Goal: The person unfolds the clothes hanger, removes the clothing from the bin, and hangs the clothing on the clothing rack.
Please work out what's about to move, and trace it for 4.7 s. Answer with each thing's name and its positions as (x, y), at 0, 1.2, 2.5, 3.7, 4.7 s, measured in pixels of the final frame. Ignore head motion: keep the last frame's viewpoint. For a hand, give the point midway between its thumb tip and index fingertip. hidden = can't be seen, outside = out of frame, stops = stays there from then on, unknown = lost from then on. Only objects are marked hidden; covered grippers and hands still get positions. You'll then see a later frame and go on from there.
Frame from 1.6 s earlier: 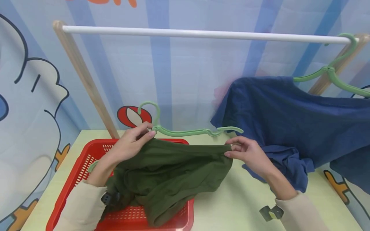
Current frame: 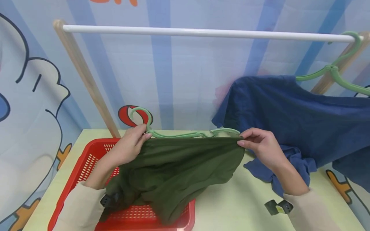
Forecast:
green folding clothes hanger: (150, 131) (146, 134) (172, 140) (165, 141) (176, 140)
dark green sleeveless top: (173, 172) (172, 175) (176, 183) (174, 183) (171, 185)
left hand: (152, 137) (149, 142) (173, 143) (166, 144) (176, 141)
right hand: (233, 140) (233, 142) (208, 142) (222, 144) (206, 157)

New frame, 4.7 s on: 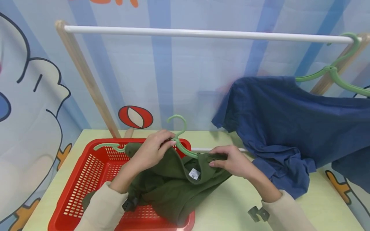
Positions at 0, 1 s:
green folding clothes hanger: (176, 141) (185, 136)
dark green sleeveless top: (171, 185) (168, 178)
left hand: (176, 141) (140, 136)
right hand: (206, 157) (215, 154)

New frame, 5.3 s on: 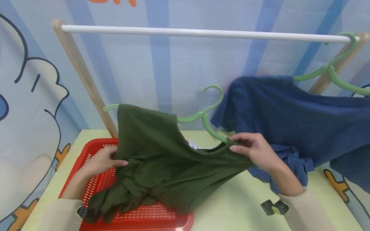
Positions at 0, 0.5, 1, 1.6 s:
green folding clothes hanger: (203, 114) (214, 112) (217, 114) (236, 101)
dark green sleeveless top: (165, 166) (171, 160) (175, 161) (183, 148)
left hand: (133, 156) (124, 156) (127, 160) (114, 134)
right hand: (225, 143) (232, 141) (235, 143) (251, 134)

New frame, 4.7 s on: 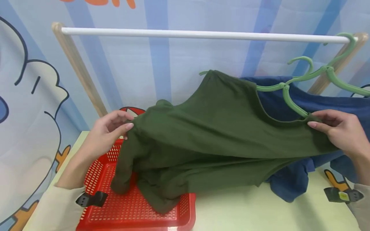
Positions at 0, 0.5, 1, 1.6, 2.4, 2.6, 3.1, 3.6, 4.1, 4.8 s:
green folding clothes hanger: (285, 86) (303, 69) (305, 58) (296, 66) (290, 66) (283, 65) stops
dark green sleeveless top: (220, 138) (234, 132) (239, 128) (240, 133) (235, 132) stops
left hand: (138, 123) (152, 127) (159, 132) (161, 141) (161, 141) (160, 141) (153, 142) (135, 139) (112, 138) (93, 152)
right hand: (299, 119) (317, 105) (320, 95) (312, 101) (317, 104) (319, 103) (276, 120) (234, 145) (199, 166) (186, 178)

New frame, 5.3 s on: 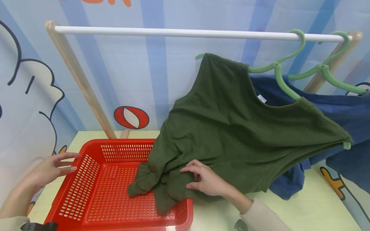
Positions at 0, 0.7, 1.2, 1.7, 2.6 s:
dark green sleeveless top: (231, 131) (237, 131) (239, 131) (240, 131) (253, 128)
right hand: (183, 174) (204, 165) (204, 163) (184, 167) (215, 154)

